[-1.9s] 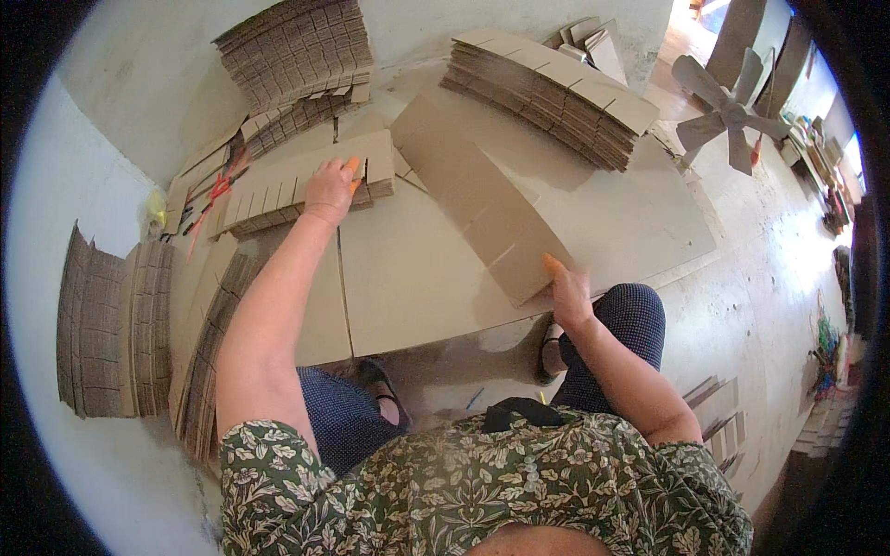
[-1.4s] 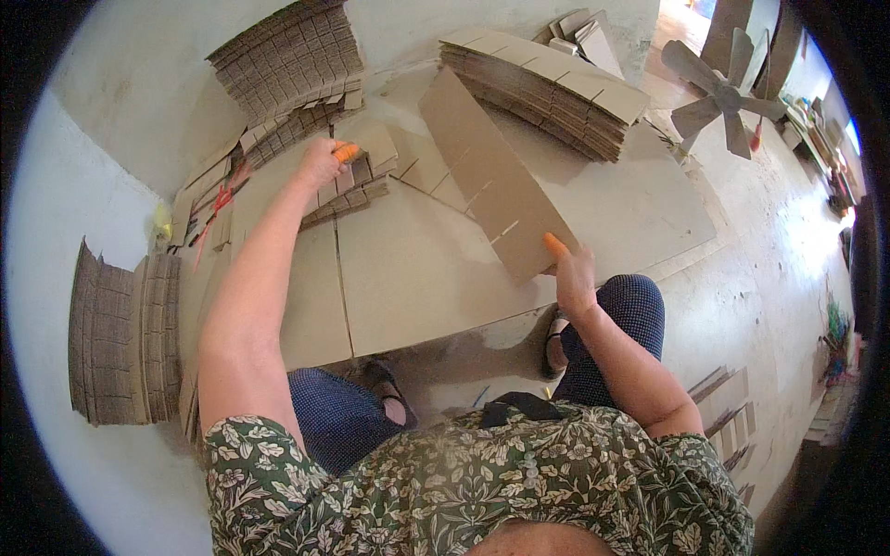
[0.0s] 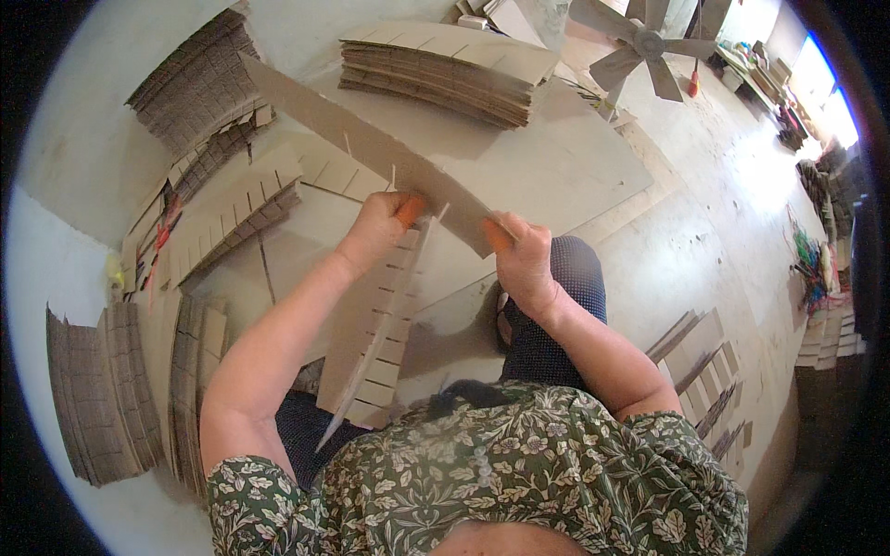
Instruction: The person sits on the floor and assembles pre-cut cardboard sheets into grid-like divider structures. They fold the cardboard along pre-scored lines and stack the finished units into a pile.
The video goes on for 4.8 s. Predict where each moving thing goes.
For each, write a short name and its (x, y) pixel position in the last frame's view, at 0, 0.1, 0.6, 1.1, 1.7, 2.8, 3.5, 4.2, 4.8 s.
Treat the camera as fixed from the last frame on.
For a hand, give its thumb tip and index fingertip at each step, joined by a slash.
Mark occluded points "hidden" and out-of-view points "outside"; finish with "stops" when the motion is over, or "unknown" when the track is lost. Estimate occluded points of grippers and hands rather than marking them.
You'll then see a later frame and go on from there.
long cardboard strip with few slots: (375, 150) (371, 151) (384, 169) (407, 195) (387, 194) (376, 204) (371, 202) (346, 225) (361, 196)
cardboard strip with many slots: (373, 334) (383, 335) (375, 344) (398, 339) (408, 331) (405, 375) (384, 381) (387, 372) (405, 338)
cardboard strip with many slots: hidden hidden hidden hidden (206, 209) (274, 335) (283, 341) (347, 368) (368, 329)
left hand: (419, 201)/(419, 213) (422, 202)/(422, 214) (443, 220)/(441, 227) (418, 219)/(416, 223) (292, 209)/(282, 200) (252, 340)/(237, 328) (296, 259)/(294, 263) (357, 250)/(355, 254) (250, 235)/(231, 218)
right hand: (486, 224)/(486, 219) (490, 226)/(490, 220) (500, 238)/(498, 233) (493, 256)/(498, 247) (486, 252)/(467, 209) (503, 273)/(475, 236) (487, 277)/(453, 233) (462, 288)/(425, 243) (481, 254)/(449, 219)

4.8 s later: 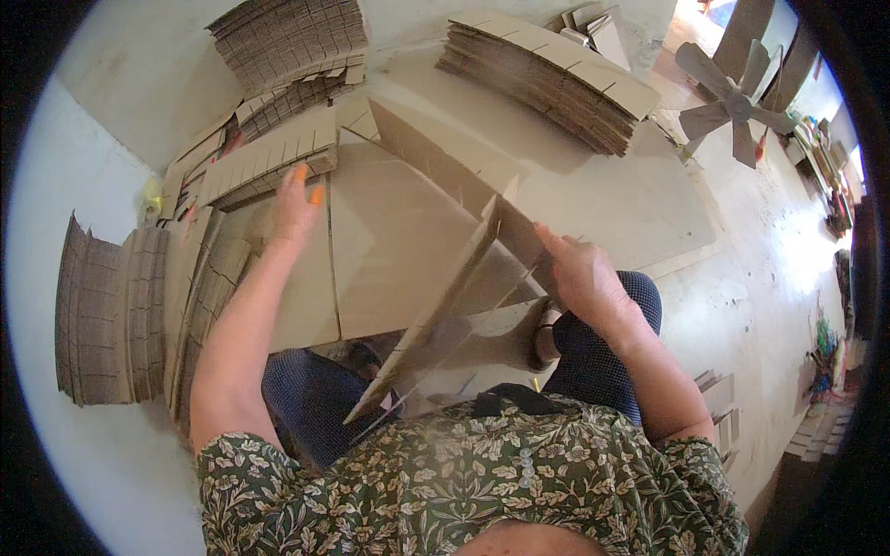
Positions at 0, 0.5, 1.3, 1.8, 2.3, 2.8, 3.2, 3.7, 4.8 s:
long cardboard strip with few slots: (459, 181) (458, 166) (451, 130) (465, 162) (486, 181) (476, 179) (473, 168) (485, 168) (472, 183)
cardboard strip with many slots: (466, 331) (489, 304) (488, 320) (484, 327) (498, 325) (493, 329) (498, 333) (500, 332) (490, 340)
cardboard strip with many slots: (431, 313) (430, 279) (447, 310) (453, 307) (458, 302) (460, 304) (464, 309) (468, 301) (462, 307)
cardboard strip with many slots: (268, 150) (270, 154) (367, 263) (388, 272) (439, 277) (437, 283) (442, 283) (446, 275) (433, 279)
cardboard strip with many slots: hidden hidden hidden hidden (283, 151) (262, 170) (274, 190) (385, 260) (377, 280)
left hand: (322, 188)/(305, 166) (313, 155)/(306, 141) (399, 135)/(392, 148) (454, 172)/(446, 181) (339, 157)/(323, 136) (309, 134)/(302, 133) (332, 119)/(319, 127) (426, 161)/(420, 165) (416, 170)/(413, 177)
right hand: (560, 268)/(540, 226) (564, 199)/(556, 168) (542, 208)/(542, 196) (532, 214)/(531, 208) (530, 208)/(525, 203) (536, 212)/(533, 205) (551, 220)/(548, 211) (550, 219)/(548, 212) (540, 224)/(538, 220)

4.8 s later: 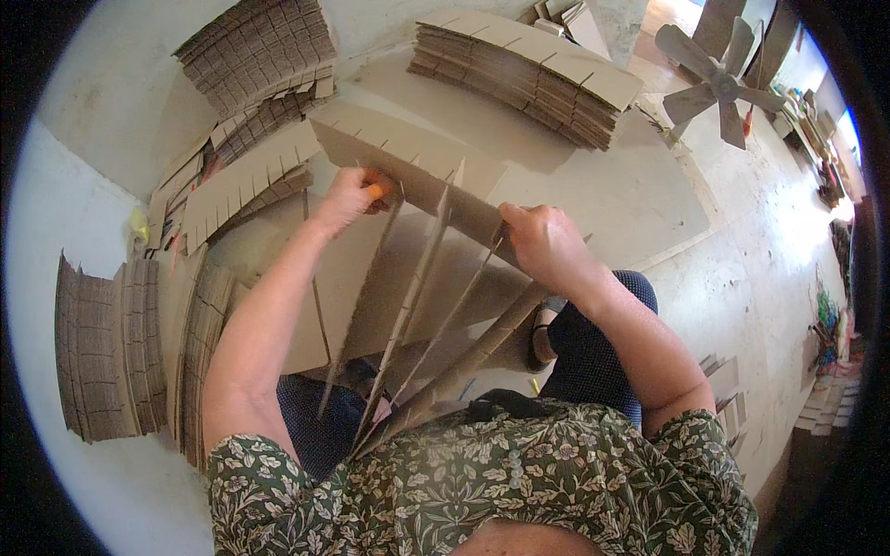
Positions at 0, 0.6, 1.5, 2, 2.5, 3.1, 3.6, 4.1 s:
long cardboard strip with few slots: (442, 195) (478, 177) (478, 180) (477, 185) (481, 169) (479, 127) (505, 147) (505, 147)
cardboard strip with many slots: (476, 354) (499, 336) (504, 337) (500, 340) (505, 319) (516, 285) (499, 272) (469, 331)
cardboard strip with many slots: (445, 322) (463, 305) (473, 315) (476, 310) (469, 295) (465, 259) (511, 246) (511, 246)
cardboard strip with many slots: (410, 299) (440, 275) (444, 281) (444, 289) (443, 274) (417, 217) (473, 235) (473, 235)
cardboard strip with many slots: (359, 299) (381, 254) (391, 271) (405, 285) (421, 251) (401, 193) (407, 218) (407, 218)
cardboard strip with many slots: (248, 178) (247, 180) (297, 260) (351, 259) (357, 228) (381, 185) (386, 194) (386, 194)
long cardboard strip with few slots: hidden hidden hidden hidden hidden (193, 331) (199, 295) (407, 214)
left hand: (389, 183)/(387, 190) (293, 180)/(279, 159) (310, 144)/(307, 154) (369, 157)/(368, 164) (314, 169)/(302, 159) (222, 268)/(198, 254) (200, 271)/(198, 273) (402, 276)/(407, 244)
right hand: (519, 230)/(517, 226) (537, 192)/(534, 186) (512, 189)/(507, 181) (508, 194)/(506, 187) (501, 163)/(495, 164) (508, 128)/(502, 111) (501, 193)/(497, 172) (510, 216)/(491, 215)

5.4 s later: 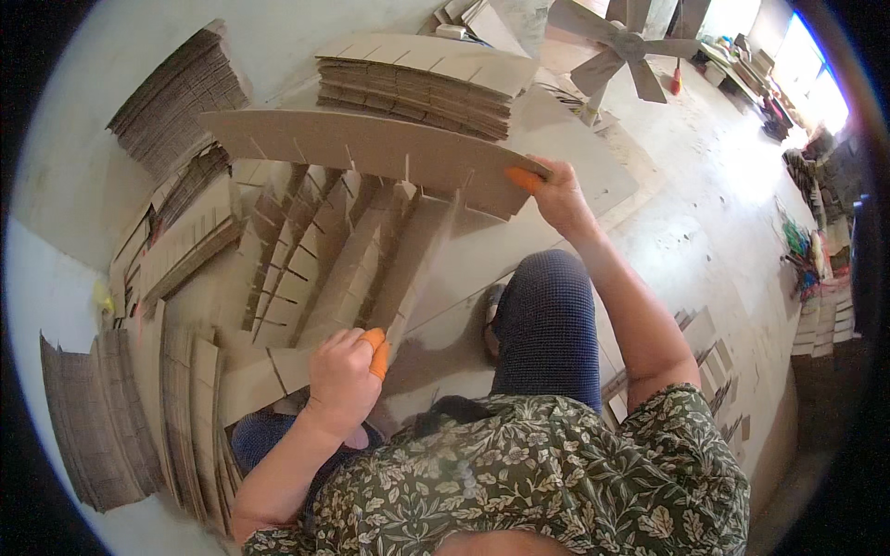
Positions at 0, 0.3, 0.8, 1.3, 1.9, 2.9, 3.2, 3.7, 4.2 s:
cardboard strip with many slots: (421, 271) (418, 285) (407, 329) stops
cardboard strip with many slots: (387, 264) (387, 264) (387, 264) (387, 264) (387, 264) (378, 306) (373, 313) (366, 329) (366, 329)
cardboard strip with many slots: (348, 257) (348, 257) (348, 257) (348, 257) (348, 257) (348, 257) (348, 257) (348, 257) (312, 301)
long cardboard strip with few slots: (375, 150) (383, 152) (389, 148) (371, 167) (370, 199) (382, 198) (386, 206) (381, 209) (360, 198)
left hand: (388, 350)/(379, 341) (381, 363)/(374, 349) (243, 281)/(236, 271) (220, 327)/(215, 318) (225, 320)/(216, 304) (373, 287)/(368, 266) (385, 281)/(375, 267) (373, 273)/(356, 259) (343, 239)/(342, 224)
right hand: (509, 173)/(503, 164) (515, 190)/(509, 186) (513, 196)/(507, 197) (506, 193)/(499, 192) (492, 224)/(489, 221) (510, 243)/(509, 243) (510, 249)/(514, 252) (510, 256)/(508, 226) (419, 212)/(382, 182)

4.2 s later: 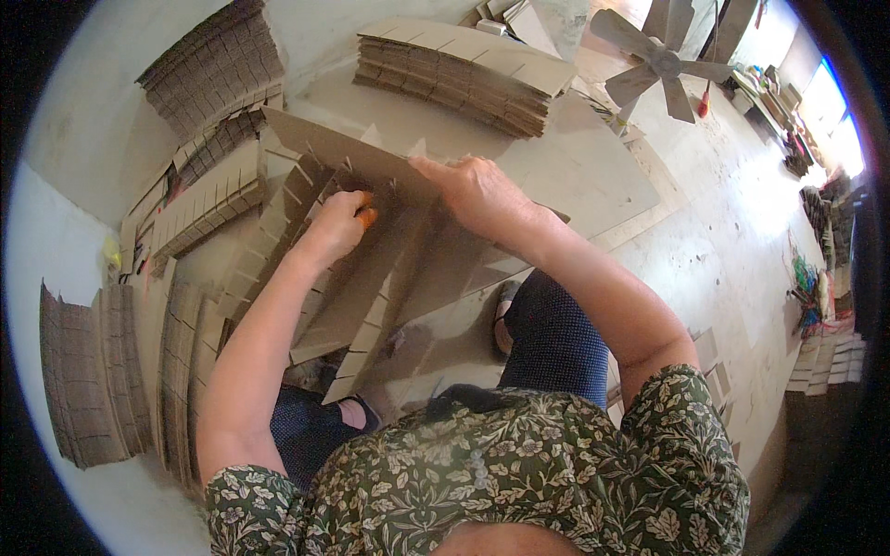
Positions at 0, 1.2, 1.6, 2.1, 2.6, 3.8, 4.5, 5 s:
long cardboard strip with few slots: hidden (427, 165) (428, 148) (424, 144) (442, 148) stops
cardboard strip with many slots: (452, 292) (470, 291) (453, 280) (442, 273) (389, 292) (406, 301) (453, 303) (453, 303)
cardboard strip with many slots: (382, 306) (414, 291) (400, 269) (394, 266) (387, 284) stops
cardboard strip with many slots: (334, 271) (347, 283) (354, 248) (352, 249) (340, 262) stops
cardboard strip with many slots: (289, 243) (307, 262) (287, 240) (290, 236) (302, 247) stops
cardboard strip with many slots: (257, 247) (284, 240) (244, 232) (239, 232) (263, 239) stops
long cardboard strip with few slots: (396, 174) (412, 183) (419, 163) (420, 157) (437, 162) stops
long cardboard strip with few slots: hidden hidden (168, 349) (167, 353) (167, 343) (188, 303) (322, 220) (419, 152)
left hand: (370, 214)/(370, 199) (309, 184)/(300, 186) (196, 265)/(178, 252) (177, 293)/(174, 295) (183, 288)/(181, 286) (231, 312)/(223, 291) (309, 328)/(301, 307) (285, 328)/(281, 321)
right hand: (451, 195)/(418, 161) (462, 198)/(425, 173) (459, 176)/(432, 160) (457, 164)/(438, 147) (412, 216)/(398, 204) (387, 292)/(379, 281) (474, 232)/(466, 233) (545, 214)/(537, 202)

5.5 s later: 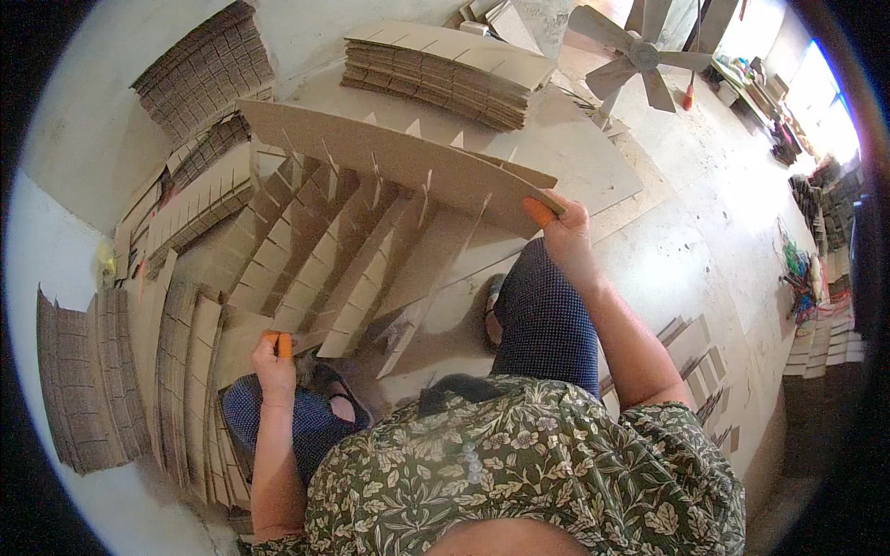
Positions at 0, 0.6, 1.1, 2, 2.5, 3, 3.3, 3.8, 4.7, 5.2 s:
long cardboard strip with few slots: (466, 154) (466, 154) (466, 154) (466, 154) (466, 154) (421, 147) (407, 135) (435, 144) stops
cardboard strip with many slots: (442, 278) (442, 278) (442, 278) (442, 278) (442, 278) (465, 278) (470, 262) (446, 293) stops
cardboard strip with many slots: (373, 278) (373, 278) (373, 278) (385, 282) (384, 275) (402, 262) (409, 253) (377, 273) stops
cardboard strip with many slots: (323, 264) (323, 264) (315, 268) (332, 257) (332, 257) (353, 246) (354, 245) (335, 256) (335, 256) (326, 262)
cardboard strip with many slots: (278, 243) (278, 243) (278, 243) (278, 243) (278, 243) (301, 232) (299, 233) (289, 236) stops
cardboard strip with many slots: (243, 234) (243, 234) (243, 234) (243, 234) (243, 234) (259, 223) stops
long cardboard strip with few slots: (403, 160) (398, 158) (399, 174) (397, 172) (401, 173) (414, 176) stops
long cardboard strip with few slots: hidden hidden hidden hidden hidden (145, 356) (153, 374) (150, 327) (406, 150) (390, 175)
left hand: (284, 334)/(285, 339) (288, 339)/(288, 334) (288, 340)/(289, 333) (367, 377)/(352, 368) (355, 357)/(344, 351) (246, 345)/(243, 337) (171, 327)/(152, 318) (181, 286)/(175, 266) (276, 312)/(274, 298) (287, 318)/(284, 297)
right hand: (527, 204)/(522, 197) (532, 208)/(527, 200) (521, 217)/(517, 210) (503, 220)/(510, 221) (516, 209)/(523, 212) (526, 225)/(528, 221) (523, 217)/(526, 206) (477, 210)/(461, 206) (539, 218)/(534, 207) (524, 231)/(521, 220)

